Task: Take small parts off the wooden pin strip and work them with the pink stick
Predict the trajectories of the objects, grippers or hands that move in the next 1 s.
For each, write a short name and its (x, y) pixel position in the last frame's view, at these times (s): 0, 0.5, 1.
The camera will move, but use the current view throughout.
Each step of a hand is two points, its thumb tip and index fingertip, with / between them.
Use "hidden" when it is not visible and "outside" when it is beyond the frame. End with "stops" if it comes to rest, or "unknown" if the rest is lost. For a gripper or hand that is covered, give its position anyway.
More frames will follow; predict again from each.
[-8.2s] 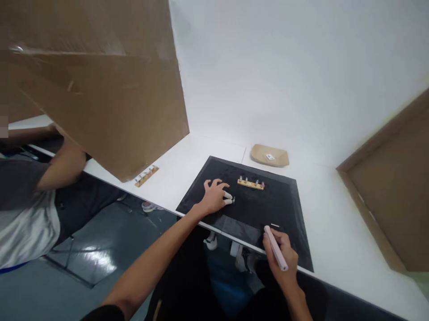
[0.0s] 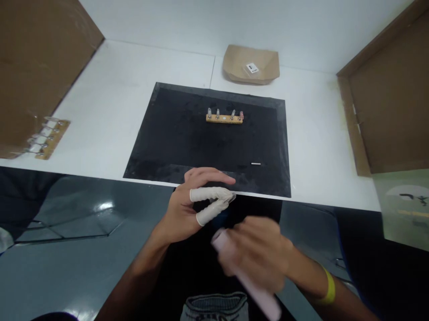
pink nail buffer stick: (247, 276) (269, 276) (301, 258)
right hand: (237, 237)/(238, 248) (256, 237)/(259, 245) (260, 237)/(257, 231)

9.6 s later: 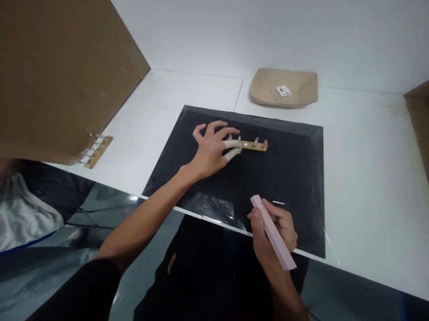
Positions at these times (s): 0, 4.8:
left hand: (238, 150)/(241, 150) (260, 146)/(256, 145)

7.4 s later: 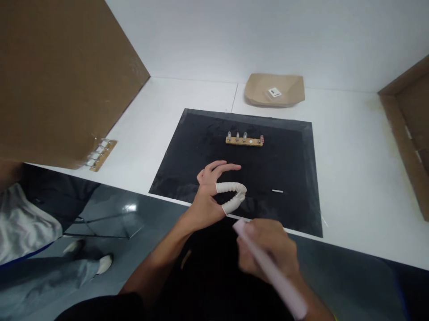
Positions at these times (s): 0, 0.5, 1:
pink nail buffer stick: (270, 269) (252, 282) (250, 307)
small clear nail tip on metal peg: (245, 193) (244, 206) (248, 215)
left hand: (241, 194)/(244, 194) (244, 205)/(246, 206) (241, 214)/(245, 218)
right hand: (250, 231)/(250, 229) (240, 243)/(241, 254) (242, 260)/(246, 285)

